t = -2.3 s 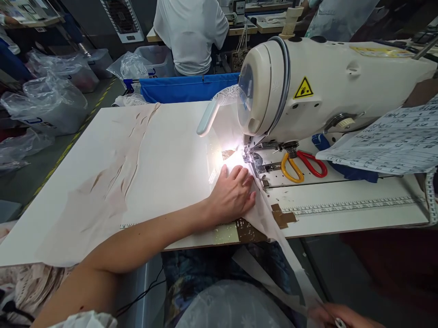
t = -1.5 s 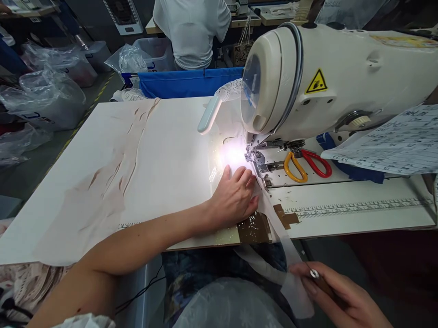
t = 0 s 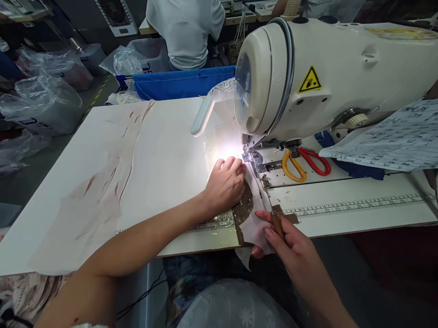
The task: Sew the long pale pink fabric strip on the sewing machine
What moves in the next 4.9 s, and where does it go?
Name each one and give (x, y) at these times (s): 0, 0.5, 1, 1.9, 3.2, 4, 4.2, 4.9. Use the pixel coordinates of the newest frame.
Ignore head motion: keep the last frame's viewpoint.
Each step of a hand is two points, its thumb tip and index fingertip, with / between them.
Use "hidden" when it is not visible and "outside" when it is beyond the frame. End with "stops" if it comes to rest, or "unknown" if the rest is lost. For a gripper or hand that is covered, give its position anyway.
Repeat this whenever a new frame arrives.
long pale pink fabric strip: (256, 219) (259, 221) (266, 215) (261, 233) (262, 220) (264, 222) (271, 218) (273, 221)
wooden-handled awl: (276, 221) (284, 241) (304, 261) (301, 279) (262, 179) (265, 181) (285, 217) (304, 269)
left hand: (243, 180)/(242, 171) (248, 191)/(249, 179) (249, 189)/(249, 180) (243, 164)/(245, 166) (247, 162)/(245, 164) (252, 164)/(245, 171) (253, 171)/(249, 172) (243, 184)/(255, 176)
right hand: (264, 223)/(253, 212) (276, 242)/(262, 234) (296, 265)/(286, 247) (288, 273)/(267, 251) (269, 185)/(259, 174) (270, 189)/(264, 177) (288, 223)/(278, 216) (300, 276)/(285, 256)

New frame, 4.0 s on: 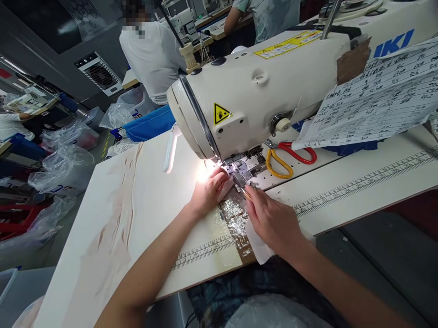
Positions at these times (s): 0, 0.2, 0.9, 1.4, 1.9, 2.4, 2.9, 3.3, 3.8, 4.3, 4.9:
long pale pink fabric strip: (255, 235) (260, 230) (265, 231) (267, 231) (262, 234) (253, 234) (247, 229) (244, 227) (242, 227) (238, 225) (239, 217)
wooden-handled awl: (245, 192) (271, 226) (308, 278) (305, 262) (291, 247) (270, 221) (263, 213) (256, 208) (252, 201) (250, 210) (259, 213)
left hand: (230, 179)/(228, 186) (232, 186)/(232, 186) (228, 200)/(238, 188) (222, 198)/(236, 184) (224, 197)/(234, 185) (221, 191)/(233, 186) (225, 190)/(233, 185) (223, 189)/(232, 183) (225, 190)/(230, 184) (225, 191)/(230, 187) (223, 179)/(226, 185)
right hand: (251, 200)/(245, 189) (274, 231)/(264, 226) (307, 287)/(287, 267) (294, 268)/(282, 258) (278, 250)/(270, 244) (263, 226)/(257, 224) (257, 216)/(250, 215) (252, 210)/(245, 209) (248, 205)/(242, 203) (244, 215)/(239, 208) (253, 218)/(249, 207)

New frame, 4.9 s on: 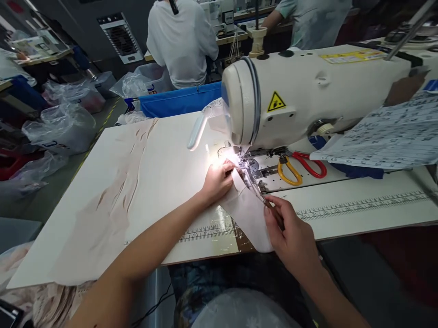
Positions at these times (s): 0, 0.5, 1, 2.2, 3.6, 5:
long pale pink fabric strip: (248, 208) (245, 202) (244, 202) (249, 211) (255, 218) (248, 205)
wooden-handled awl: (270, 208) (258, 190) (255, 188) (270, 207) (273, 223) (257, 206)
left hand: (238, 170)/(239, 177) (239, 168)/(240, 174) (241, 168)/(239, 174) (240, 177)/(246, 179) (245, 195)/(250, 179) (241, 189)/(245, 178)
right hand: (264, 211)/(260, 201) (263, 193)/(256, 188) (262, 191)/(255, 186) (275, 210)/(269, 206) (280, 230)/(270, 221) (263, 211)/(256, 207)

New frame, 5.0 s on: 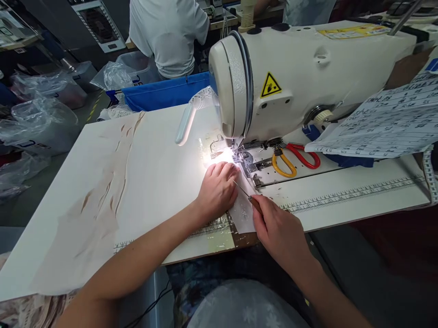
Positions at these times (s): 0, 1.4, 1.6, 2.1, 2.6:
long pale pink fabric strip: (242, 200) (254, 198) stops
wooden-handled awl: (252, 200) (278, 209) (278, 210) (279, 209) (268, 204)
left hand: (235, 183)/(239, 172) (244, 193)/(243, 181) (242, 193)/(244, 182) (243, 195)/(243, 182) (239, 188)/(240, 178)
right hand: (258, 205)/(251, 202) (274, 213)/(267, 210) (273, 213)/(267, 210) (274, 215)/(268, 209) (267, 209)/(263, 197)

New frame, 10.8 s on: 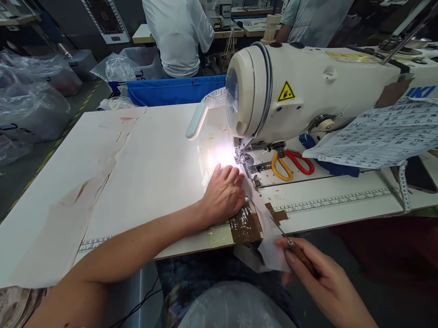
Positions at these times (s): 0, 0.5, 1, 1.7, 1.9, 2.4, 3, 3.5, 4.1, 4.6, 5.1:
long pale pink fabric strip: (267, 228) (254, 224) (246, 216) (256, 212) (258, 212) (271, 223) (262, 208) (255, 211) (255, 211) (255, 210) (257, 199)
wooden-handled awl: (294, 248) (274, 235) (268, 222) (292, 246) (294, 247) (313, 249) (279, 205) (258, 183) (256, 181) (257, 181) (266, 199)
left hand: (243, 189)/(242, 179) (236, 184)/(237, 176) (235, 176)/(237, 170) (240, 190)/(241, 180) (239, 189)/(240, 182) (239, 179)/(240, 175) (237, 166)/(237, 171) (245, 163)/(241, 168) (244, 163)/(241, 168) (245, 161)/(237, 169) (246, 170)/(242, 173)
right hand: (285, 250)/(273, 246) (265, 241)/(254, 235) (257, 227)/(250, 221) (279, 246)/(272, 245) (282, 249)/(274, 246) (294, 249)/(284, 243) (277, 211)/(266, 202) (262, 187)/(254, 179) (261, 185)/(252, 177) (262, 185)/(254, 178) (270, 202)/(263, 196)

